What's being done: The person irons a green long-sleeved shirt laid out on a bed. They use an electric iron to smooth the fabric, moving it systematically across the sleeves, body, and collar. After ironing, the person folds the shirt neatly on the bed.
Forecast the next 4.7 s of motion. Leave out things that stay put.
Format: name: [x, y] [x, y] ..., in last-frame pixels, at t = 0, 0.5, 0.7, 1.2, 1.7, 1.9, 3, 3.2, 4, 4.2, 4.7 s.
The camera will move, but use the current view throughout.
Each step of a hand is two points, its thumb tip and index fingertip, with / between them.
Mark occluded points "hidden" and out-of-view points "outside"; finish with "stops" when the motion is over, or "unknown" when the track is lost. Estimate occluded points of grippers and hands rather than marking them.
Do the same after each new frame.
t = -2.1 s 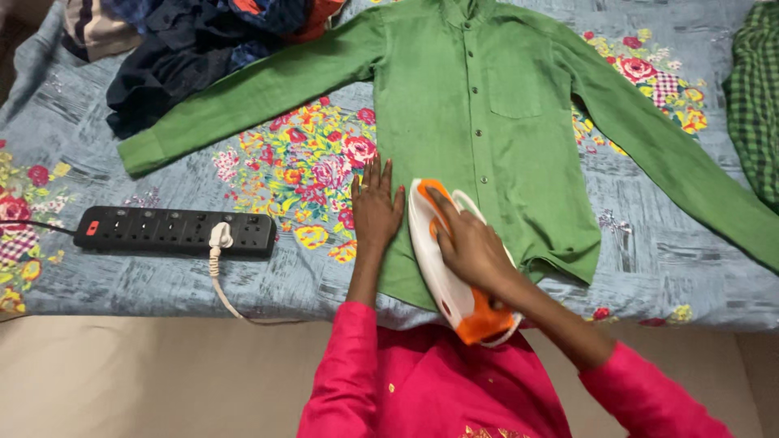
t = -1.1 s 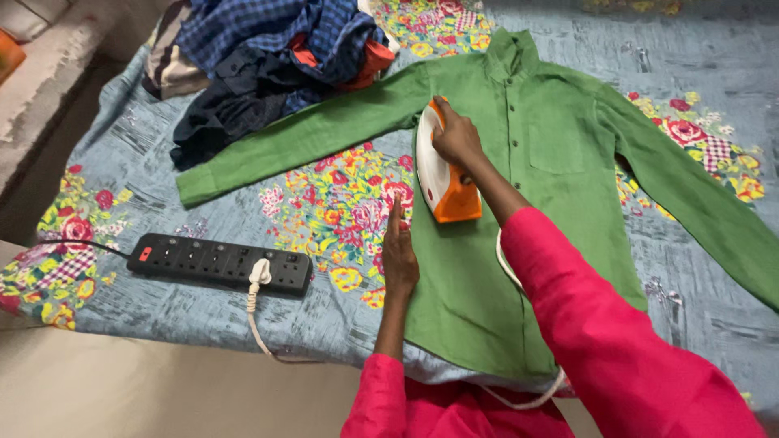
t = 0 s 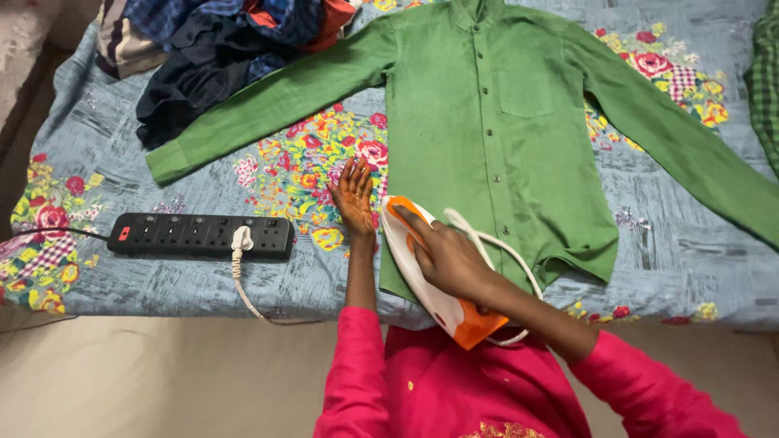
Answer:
white and orange electric iron: [438, 270] [414, 231] [431, 252] [445, 176] [431, 74] [424, 60] [266, 104] [247, 112] [303, 85] [270, 104] [229, 117]
left hand: [328, 186]/[348, 161] [338, 185]/[359, 162] [353, 180]/[367, 163] [406, 151]/[388, 137] [401, 141]/[380, 126] [404, 144]/[382, 129] [417, 147]/[404, 140] [410, 145]/[400, 139] [414, 141]/[408, 144] [411, 141]/[404, 138] [405, 142]/[390, 128]
right hand: [417, 244]/[400, 203] [394, 197]/[387, 158] [408, 223]/[395, 182] [433, 139]/[451, 113] [412, 49]/[421, 24] [414, 39]/[408, 11] [246, 113]/[236, 90] [221, 121]/[211, 96] [284, 89]/[278, 66] [252, 107]/[249, 83] [202, 122]/[198, 99]

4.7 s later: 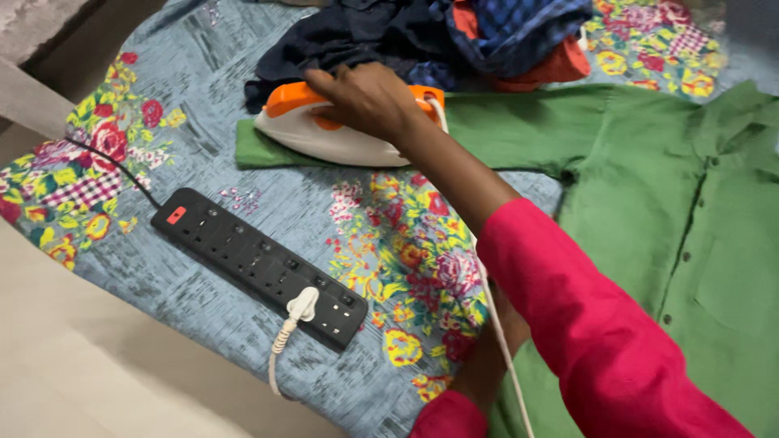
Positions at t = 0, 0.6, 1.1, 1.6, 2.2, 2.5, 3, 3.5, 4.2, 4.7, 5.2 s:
white and orange electric iron: [351, 124] [583, 123] [622, 144] [606, 218] [581, 379] outside [583, 325] [701, 371] outside outside outside
left hand: [554, 273]/[544, 241] [551, 270]/[542, 223] [546, 266]/[537, 222] [545, 254]/[540, 220] [542, 284]/[568, 257] [542, 301]/[561, 285] [534, 303]/[555, 271] [537, 310]/[555, 274] [639, 320]/[621, 265] [644, 319]/[639, 268] [646, 317]/[638, 264]
right hand: [315, 116]/[324, 85] [567, 109]/[592, 79] [621, 97]/[655, 74] [647, 168]/[675, 157] [604, 331]/[633, 325] [575, 425]/[617, 417] [615, 284]/[641, 278] [751, 322]/outside outside outside outside

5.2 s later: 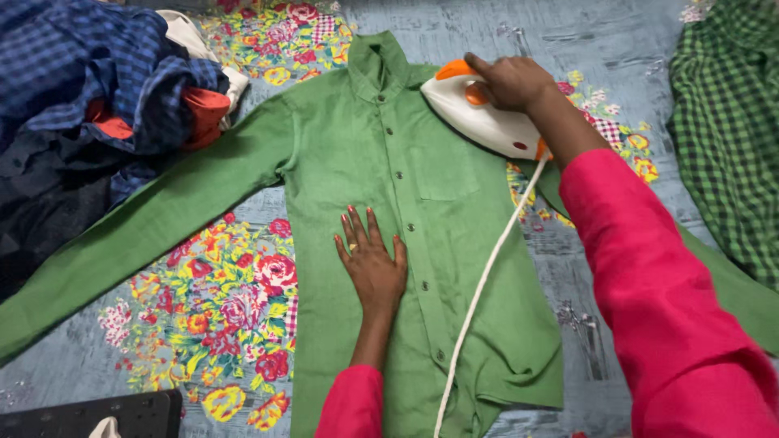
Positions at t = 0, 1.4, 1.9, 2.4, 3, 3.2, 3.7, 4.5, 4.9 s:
white and orange electric iron: [489, 111] [546, 135] [510, 116] [598, 186] [719, 249] [697, 248] [557, 163] [533, 169] [574, 247]
left hand: [397, 238]/[365, 208] [397, 235]/[369, 205] [396, 235]/[369, 204] [390, 234]/[363, 203] [393, 234]/[367, 206] [392, 234]/[366, 206] [397, 239]/[371, 209] [403, 238]/[376, 208] [389, 294]/[369, 258]
right hand: [476, 90]/[469, 57] [535, 112]/[527, 80] [500, 86]/[493, 53] [588, 163]/[579, 120] [706, 227]/[696, 182] [685, 223]/[676, 181] [543, 138]/[541, 104] [522, 136]/[536, 101] [551, 198]/[565, 174]

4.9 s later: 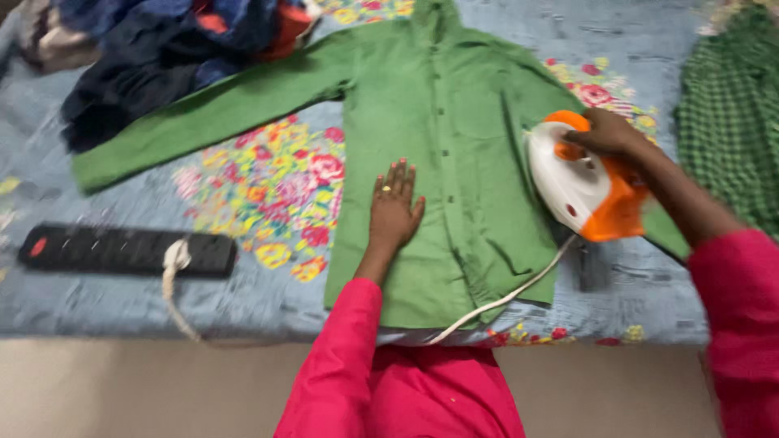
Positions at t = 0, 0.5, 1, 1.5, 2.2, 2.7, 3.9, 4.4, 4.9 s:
white and orange electric iron: [584, 176] [334, 162] [19, 134] [73, 140] [103, 143] [82, 159] stops
left hand: [424, 200]/[412, 166] [369, 252]/[366, 242] [344, 260]/[341, 255] [346, 274]/[344, 269] [345, 273]/[341, 268] [327, 268]/[330, 254] [338, 288]/[317, 269] [365, 243]/[339, 203] [345, 156]/[316, 130]
right hand: [571, 137]/[585, 123] [348, 131]/[330, 122] [94, 203]/[50, 138] [70, 201]/[76, 154] [111, 217]/[107, 183] [283, 227]/[274, 207] [540, 321]/[521, 304] [459, 242]/[449, 213] [368, 130]/[391, 102]

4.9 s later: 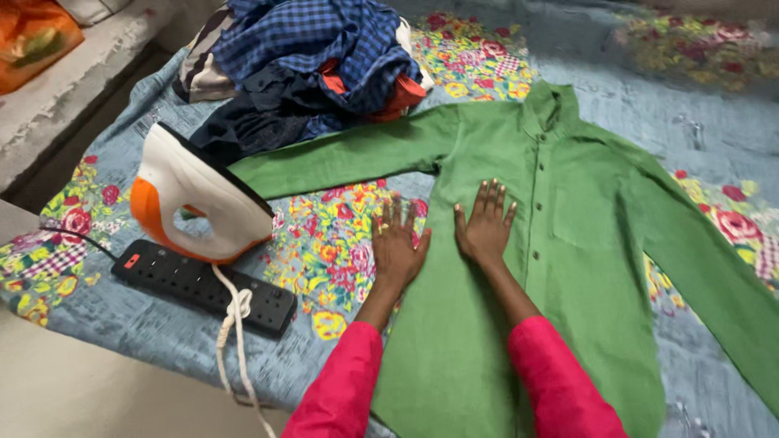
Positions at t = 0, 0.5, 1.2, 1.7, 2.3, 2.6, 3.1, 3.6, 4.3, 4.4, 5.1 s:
plain green long-sleeved shirt: [533, 255] [533, 255] [543, 249] [533, 267] [535, 286] [533, 285] [525, 296] [535, 294] [543, 295] [544, 293] [540, 283]
left hand: [428, 232]/[405, 199] [317, 183]/[270, 194] [372, 178]/[379, 150] [495, 236]/[511, 204] [495, 259]/[501, 238] [482, 274]/[476, 270] [485, 271]/[492, 242] [451, 225]/[472, 216] [432, 209]/[456, 198] [424, 220]/[450, 199] [571, 424]/[575, 358]
right hand: [458, 207]/[489, 182] [457, 179]/[486, 158] [465, 177]/[486, 159] [516, 174]/[500, 164] [459, 222]/[467, 193] [481, 220]/[467, 194] [567, 231]/[584, 211] [564, 437]/[548, 409] outside outside [635, 416]/[633, 386]

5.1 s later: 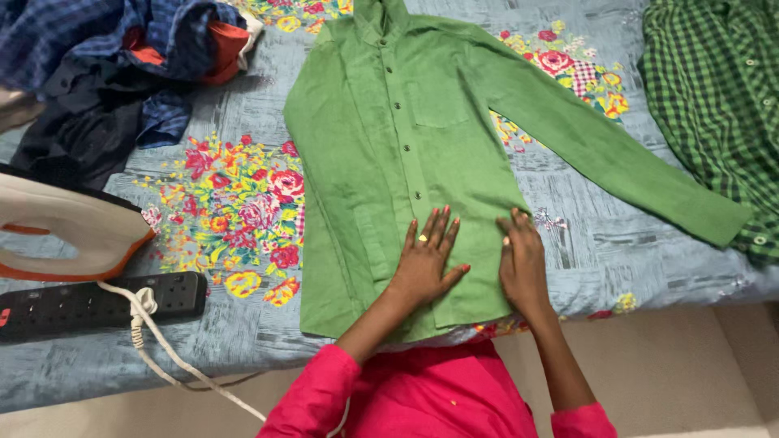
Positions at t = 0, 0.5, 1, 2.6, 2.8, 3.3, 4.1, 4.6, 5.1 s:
left hand: [469, 267]/[456, 217] [478, 292]/[484, 270] [482, 278]/[491, 258] [479, 229]/[472, 192] [464, 215]/[465, 195] [451, 210]/[430, 167] [441, 221]/[445, 185] [480, 269]/[469, 223] [478, 258]/[448, 223]
right hand: [509, 240]/[502, 218] [519, 270]/[534, 236] [504, 272]/[525, 248] unknown

